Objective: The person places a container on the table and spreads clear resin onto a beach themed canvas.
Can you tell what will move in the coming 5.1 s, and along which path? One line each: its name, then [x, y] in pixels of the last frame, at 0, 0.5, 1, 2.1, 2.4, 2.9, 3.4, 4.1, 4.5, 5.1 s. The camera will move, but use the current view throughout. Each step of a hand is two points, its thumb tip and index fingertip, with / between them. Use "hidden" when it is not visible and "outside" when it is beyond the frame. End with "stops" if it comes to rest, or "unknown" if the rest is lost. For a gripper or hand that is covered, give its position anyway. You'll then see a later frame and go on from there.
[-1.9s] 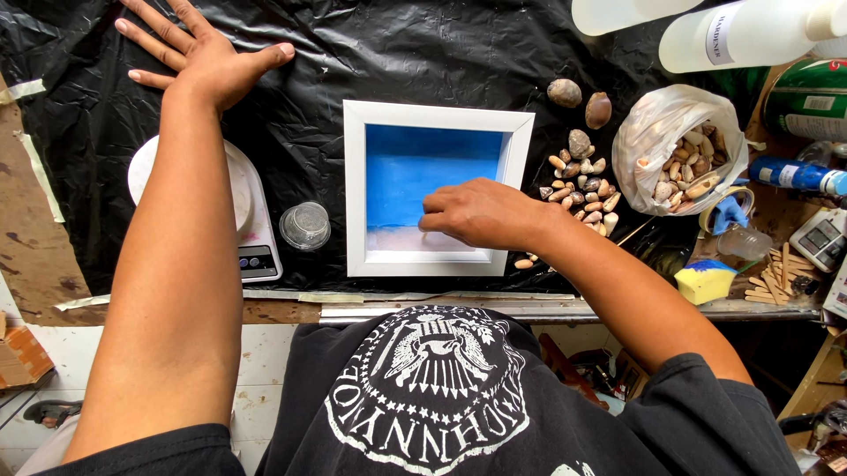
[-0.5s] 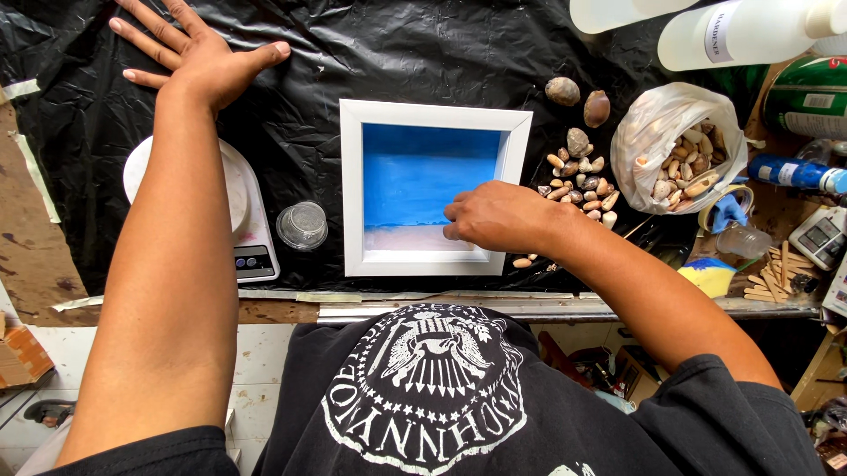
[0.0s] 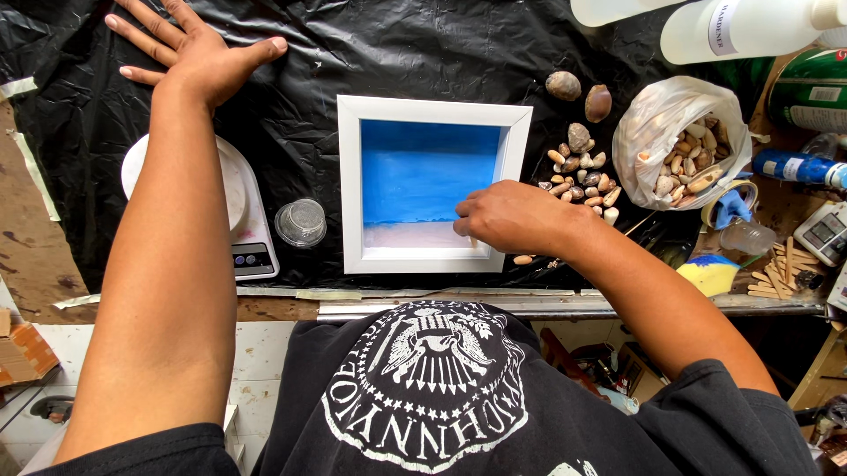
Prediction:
wooden craft stick: [474, 242] [479, 246] [443, 238] [463, 235] [462, 233] [468, 229] [466, 229] [474, 231] stops
right hand: [487, 229]/[484, 236] [486, 229]/[485, 238] [465, 224]/[459, 230] [483, 215]/[470, 228] [483, 212]/[470, 225] [480, 211]/[477, 219] [475, 211]/[473, 219] [483, 210]/[478, 218] [493, 211]/[484, 219] [485, 214]/[483, 217]

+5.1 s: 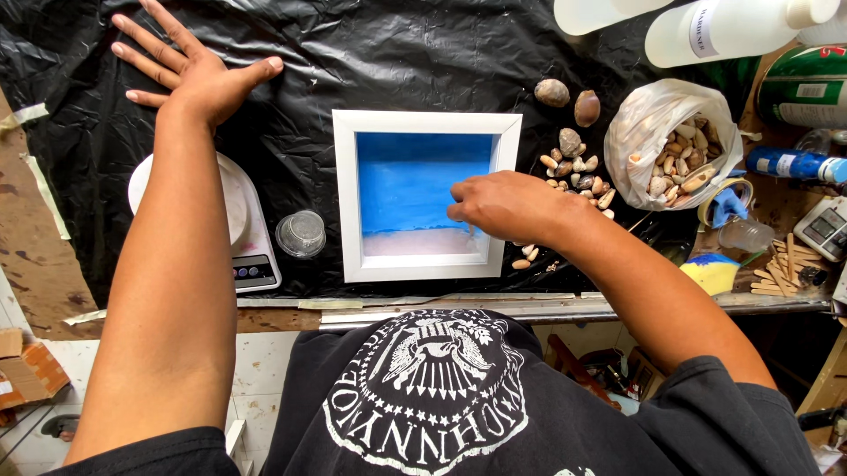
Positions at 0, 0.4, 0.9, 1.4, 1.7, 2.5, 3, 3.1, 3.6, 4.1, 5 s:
wooden craft stick: [471, 231] [463, 237] [467, 236] [469, 237] [469, 236] [474, 237] [469, 234] [472, 238] [460, 241] [447, 244] [466, 244]
left hand: [285, 63]/[142, 3] [286, 65]/[157, 15] [284, 64]/[150, 14] [285, 64]/[156, 15] [283, 62]/[156, 18] [283, 63]/[159, 22] [282, 63]/[157, 20] [282, 63]/[154, 17] [282, 64]/[154, 16] [282, 65]/[157, 20] [282, 65]/[149, 12]
right hand: [480, 217]/[477, 220] [480, 219]/[470, 228] [477, 217]/[473, 224] [478, 217]/[469, 227] [478, 214]/[467, 226] [483, 226]/[477, 231] [485, 214]/[472, 226] [485, 224]/[477, 233] [429, 222]/[410, 227] [453, 227]/[456, 235] [474, 221]/[470, 231]

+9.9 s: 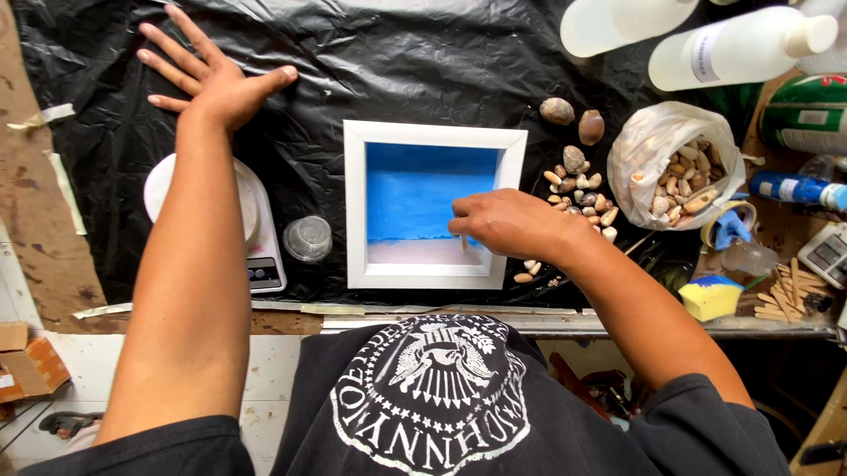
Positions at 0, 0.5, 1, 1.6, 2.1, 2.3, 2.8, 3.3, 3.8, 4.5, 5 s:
wooden craft stick: [464, 243] [443, 245] [435, 249] [414, 244] [442, 243] [420, 248] [467, 250] [464, 251] [455, 247] [427, 255] [373, 251]
left hand: [298, 74]/[164, 13] [296, 70]/[166, 7] [297, 64]/[169, 7] [283, 44]/[172, 5] [142, 81]/[151, 67] [121, 187]/[129, 187] [204, 313]/[253, 356] [205, 310]/[267, 327] [237, 310]/[271, 306] [237, 314]/[266, 306] [231, 314]/[261, 308]
right hand: [483, 230]/[471, 236] [459, 247]/[450, 242] [448, 268]/[447, 256] [437, 260]/[438, 247] [453, 252]/[457, 239] [447, 246]/[441, 240] [483, 243]/[477, 238] [469, 244]/[474, 245] [464, 254]/[460, 244] [443, 253]/[441, 244] [380, 246]/[380, 245]

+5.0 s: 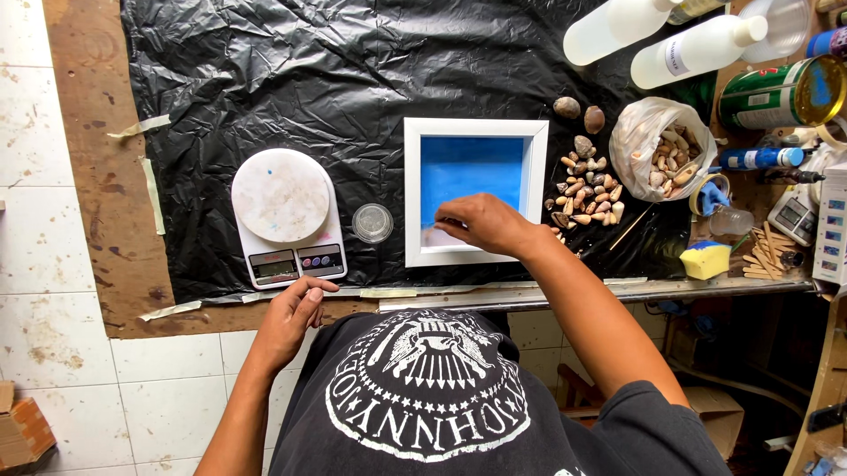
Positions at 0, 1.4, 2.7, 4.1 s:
wooden craft stick: [434, 230] [497, 230] [500, 236] [508, 231]
right hand: [441, 224]/[439, 225] [505, 230]/[504, 227] [506, 238]/[509, 233] [509, 231]/[511, 227]

